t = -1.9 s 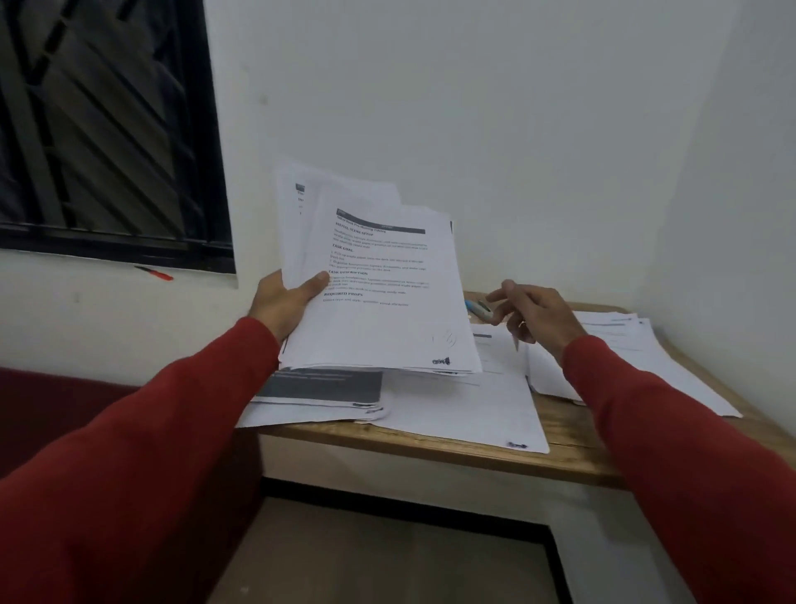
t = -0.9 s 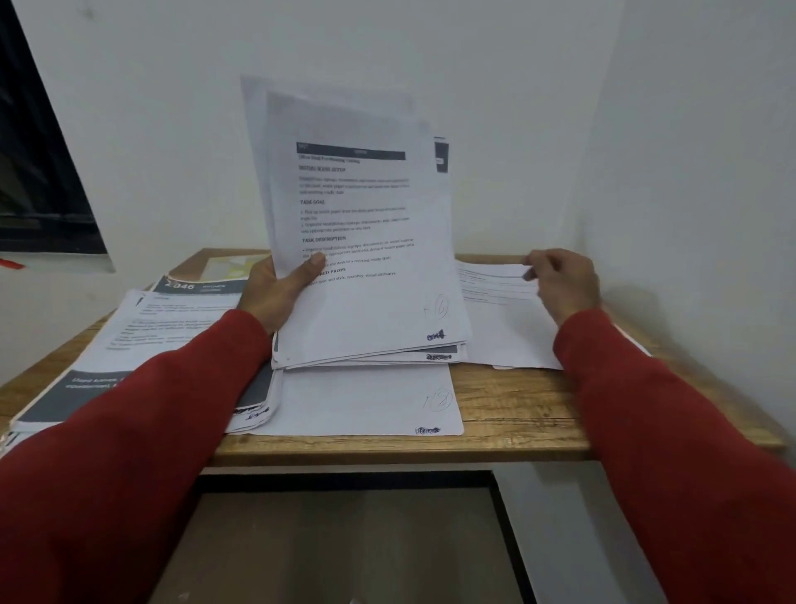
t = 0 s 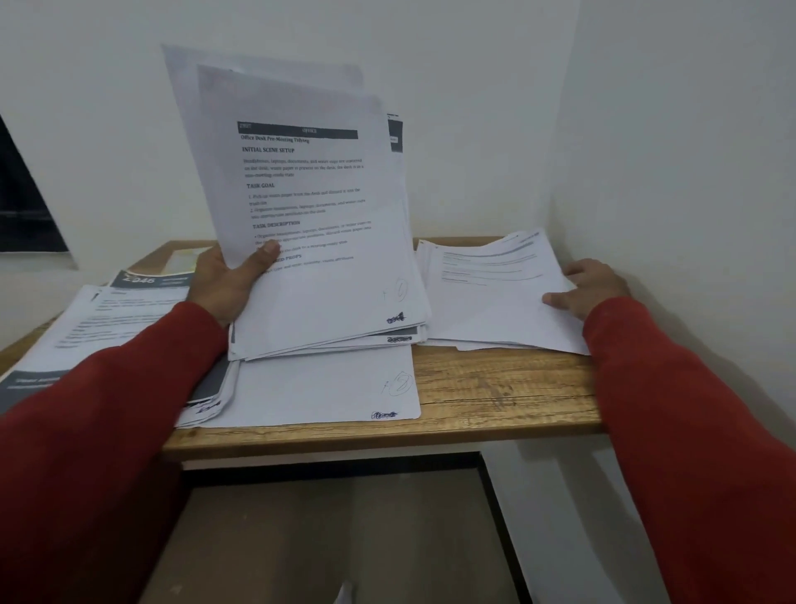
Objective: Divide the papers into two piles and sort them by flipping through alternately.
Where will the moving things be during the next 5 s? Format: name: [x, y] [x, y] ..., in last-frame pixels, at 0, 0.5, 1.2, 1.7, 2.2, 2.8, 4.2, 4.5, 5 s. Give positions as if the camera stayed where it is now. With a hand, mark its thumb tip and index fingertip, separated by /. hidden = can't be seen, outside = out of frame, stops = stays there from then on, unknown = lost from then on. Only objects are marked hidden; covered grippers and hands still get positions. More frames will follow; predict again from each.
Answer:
stack of printed papers: [311, 212] [276, 189] [241, 182] [258, 191] [266, 193] [309, 206] [319, 242] [315, 229] [298, 222]
pile of white printed papers: [498, 296] [523, 294] stops
white printed sheet: hidden hidden hidden hidden hidden [300, 204] [334, 388] stops
white printed sheet: hidden hidden hidden hidden hidden hidden [326, 241] [323, 228] [337, 213]
left hand: [276, 245]/[275, 236] [251, 228]/[249, 223] [218, 212]/[205, 223] [229, 216]/[217, 223] [236, 218]/[226, 225] [265, 231]/[265, 224] [262, 244]/[265, 243] [259, 247]/[263, 242] [253, 244]/[258, 240]
right hand: [543, 300]/[562, 275] [442, 274]/[461, 300] [403, 289]/[410, 292] [442, 299]/[421, 288] [395, 303]/[402, 295] [379, 230]/[398, 224] [396, 245]/[395, 257] [394, 254]/[397, 254] [409, 237]/[405, 243]

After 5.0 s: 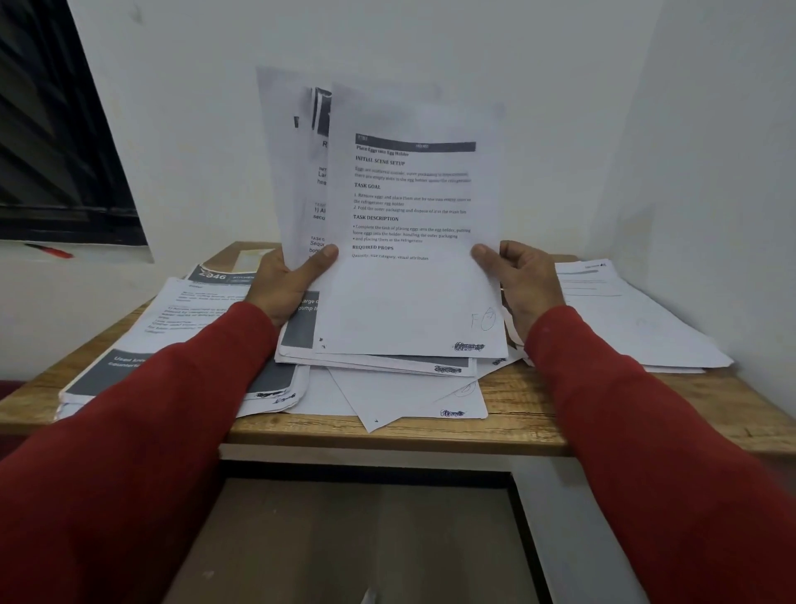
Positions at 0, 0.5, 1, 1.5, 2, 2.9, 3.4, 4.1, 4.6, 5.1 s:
stack of printed papers: [373, 230] [322, 205] [329, 211] [339, 205] [354, 235] [299, 187] [194, 142] [398, 228] stops
white printed sheet: [398, 392] [398, 392] [403, 349] [465, 299] [455, 223] [438, 202] [414, 335] [412, 385] stops
white printed sheet: [410, 224] [347, 196] [351, 204] [358, 196] [370, 228] [417, 209] [400, 343] hidden hidden hidden
dark-banded sheet numbered 3791: hidden hidden hidden hidden hidden [306, 194] [209, 150] [406, 230] stops
left hand: [330, 249]/[333, 245] [282, 228]/[273, 224] [288, 231]/[280, 226] [291, 228]/[283, 229] [317, 249]/[316, 246] [273, 209]/[271, 212] [164, 172]/[156, 175] [342, 246]/[348, 243] [339, 244]/[347, 239] [342, 245]/[347, 245]
right hand: [478, 250]/[473, 256] [468, 298]/[469, 296] [439, 325]/[460, 310] [496, 274]/[506, 273] [480, 254]/[475, 253] [490, 257]/[490, 241] [451, 324]/[455, 279] [478, 240]/[466, 246] [477, 236]/[465, 243] [465, 254]/[481, 248]

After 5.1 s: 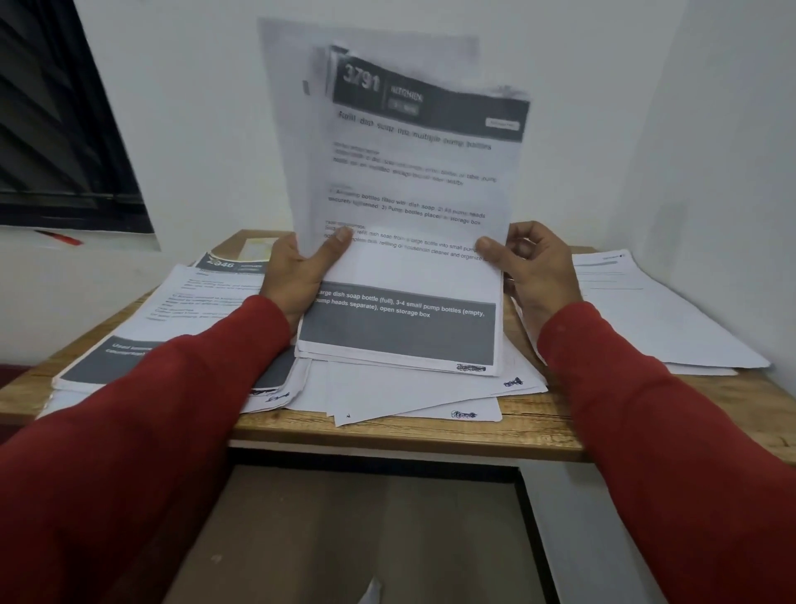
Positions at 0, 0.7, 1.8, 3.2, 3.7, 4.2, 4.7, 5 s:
stack of printed papers: [404, 212] [423, 258] [438, 236] [165, 149] [288, 226] [321, 246] [81, 96] [208, 166]
pile of dark-banded papers: [174, 324] [219, 325] [133, 346] stops
dark-banded sheet numbered 3791: [413, 214] [426, 257] [442, 231] [251, 321] [241, 322] [231, 323] [221, 324] [221, 324]
dark-banded sheet numbered 1426: hidden hidden hidden [55, 97] [210, 196] [312, 209] [334, 207] [214, 339]
white printed sheet: hidden hidden hidden hidden hidden hidden [21, 69] [166, 149]
left hand: [347, 234]/[352, 234] [202, 275]/[163, 276] [287, 222]/[291, 243] [48, 142]/[77, 137] [202, 206]/[217, 200] [248, 219]/[263, 219] outside [92, 140]/[115, 135]
right hand: [477, 244]/[494, 238] [483, 269]/[483, 255] [493, 256]/[497, 248] [339, 273]/[339, 273] [408, 203]/[373, 247] [413, 224]/[419, 266] [380, 247]/[374, 238] [301, 295]/[307, 280]

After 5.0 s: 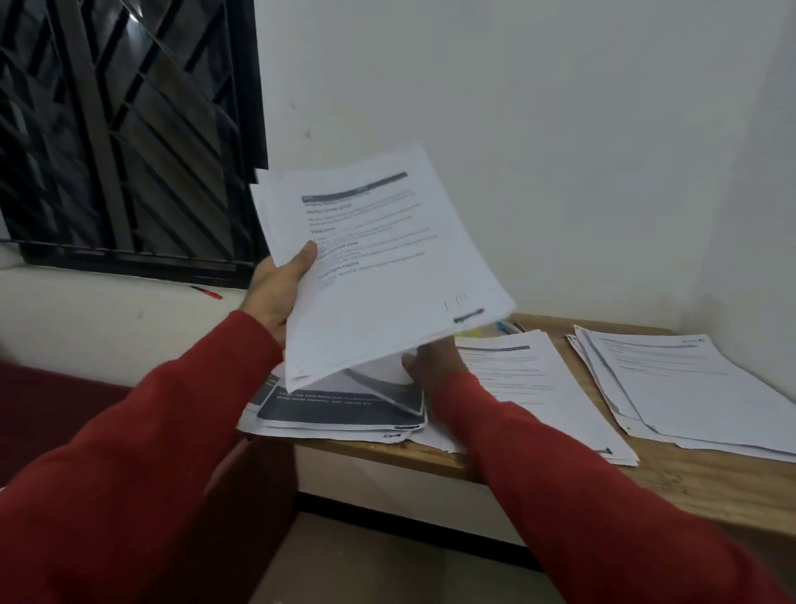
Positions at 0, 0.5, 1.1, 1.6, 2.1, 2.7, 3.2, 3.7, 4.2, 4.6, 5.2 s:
stack of printed papers: [373, 262] [473, 307] [452, 305] [444, 314] [358, 278] [480, 340] [486, 340] [414, 279] [440, 294] [459, 302] [467, 331]
dark-banded sheet numbered 1426: [386, 380] [351, 367] stops
white printed sheet: [379, 262] [482, 306] [627, 254] [597, 268] [525, 376] [604, 431] [604, 431] [604, 431] [604, 431] hidden hidden
white printed sheet: hidden hidden [465, 307] [456, 316] [369, 280] [486, 342] [495, 342] [575, 342] [583, 316] [509, 406] [586, 434]
white printed sheet: hidden hidden hidden hidden hidden hidden hidden [418, 278] [442, 294] [460, 302] [470, 331]
left hand: [314, 247]/[322, 242] [420, 284]/[425, 283] [415, 298]/[414, 301] [403, 306]/[398, 305] [333, 297]/[324, 295] [438, 310]/[439, 311] [440, 309]/[444, 314] [377, 281]/[391, 283] [404, 293]/[400, 294] [416, 302]/[421, 305] [429, 312]/[433, 312]
right hand: [415, 354]/[417, 342] [573, 293]/[526, 316] [636, 303]/[630, 322] [621, 309]/[611, 313] [567, 373]/[569, 363] [556, 327]/[546, 339] [554, 337]/[548, 339] [604, 352]/[612, 368] [631, 336]/[627, 337] [564, 348]/[554, 357] [562, 319]/[549, 329]

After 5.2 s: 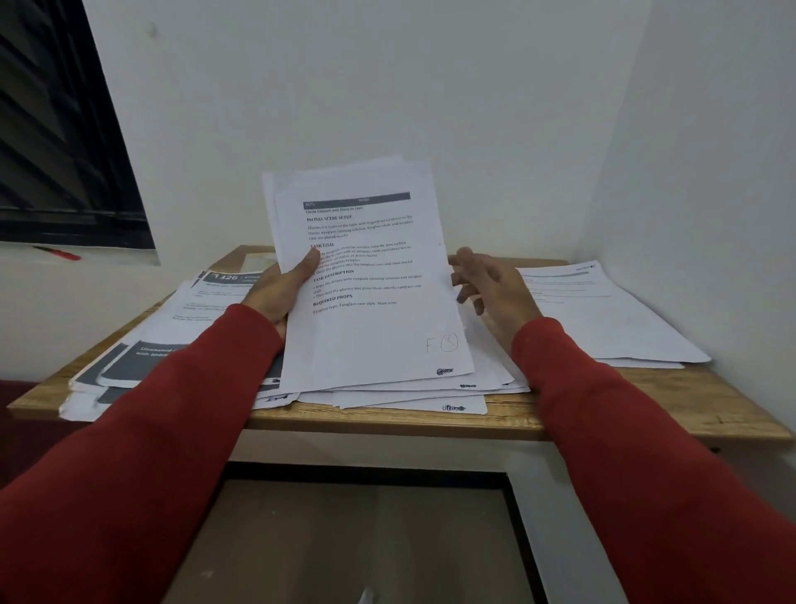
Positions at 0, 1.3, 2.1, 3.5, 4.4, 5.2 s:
stack of printed papers: [367, 274] [377, 254] [319, 226] hidden hidden hidden
pile of dark-banded papers: [174, 339] [174, 339] [174, 339] [174, 339] [174, 339] [96, 285]
dark-banded sheet numbered 1426: [187, 324] [187, 324] [187, 324] [187, 324] [187, 324] [99, 270]
white printed sheet: [371, 274] [433, 370] [399, 363] hidden hidden hidden
white printed sheet: hidden [377, 254] [459, 245] [428, 377] hidden hidden
white printed sheet: hidden hidden [320, 227] [398, 264] [422, 334] [422, 334]
left hand: [320, 254]/[328, 255] [307, 235]/[315, 241] [288, 217]/[290, 236] [309, 239]/[319, 240] [228, 253]/[203, 248] [141, 298]/[124, 278]
right hand: [460, 251]/[449, 264] [469, 288]/[470, 287] [517, 275]/[516, 272] [469, 280]/[467, 266] [502, 270]/[493, 264] [307, 308]/[322, 285]

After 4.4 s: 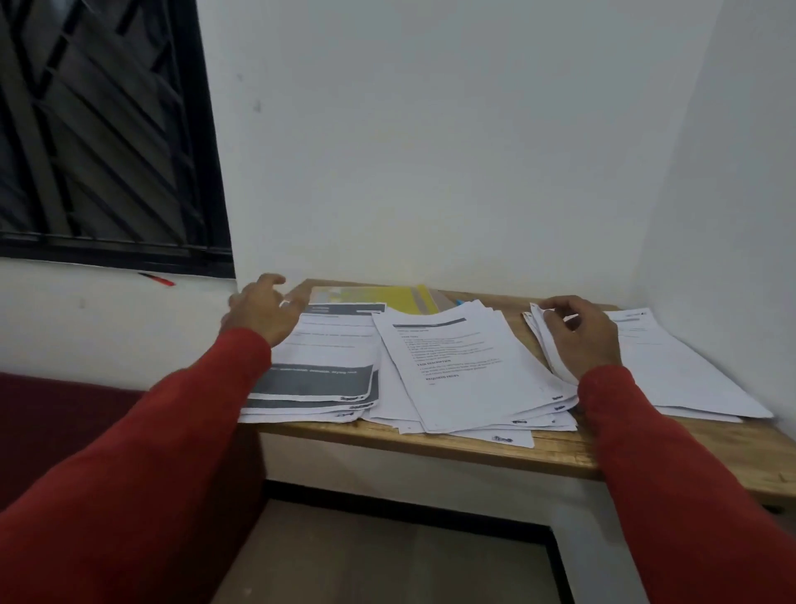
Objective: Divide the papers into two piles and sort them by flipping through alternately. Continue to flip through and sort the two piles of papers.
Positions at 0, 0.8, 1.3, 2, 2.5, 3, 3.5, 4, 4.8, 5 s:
pile of dark-banded papers: [311, 361] [250, 315] [454, 161] [475, 218] [479, 231] [482, 233] [489, 239] [490, 236] [480, 240] [480, 242]
dark-banded sheet numbered 3791: hidden hidden hidden hidden hidden hidden [400, 229] [449, 240] [456, 240] [456, 242]
dark-banded sheet numbered 1426: [317, 349] [254, 304] [461, 159] [474, 216] [478, 229] [480, 233] [497, 228] [606, 239] [538, 219] [537, 221]
left hand: [311, 289]/[289, 284] [241, 323]/[228, 306] [397, 237]/[388, 215] [433, 259]/[430, 250] [431, 274]/[426, 264] [426, 276]/[426, 266] [421, 260]/[429, 266] [411, 257]/[422, 260] stops
right hand: [551, 314]/[543, 309] [376, 339]/[386, 319] [508, 214]/[519, 182] [507, 264]/[508, 247] [529, 260]/[517, 256] [524, 258]/[512, 259] [529, 265]/[524, 274] [642, 282]/[643, 279] [526, 268]/[509, 272] [525, 269]/[510, 270]

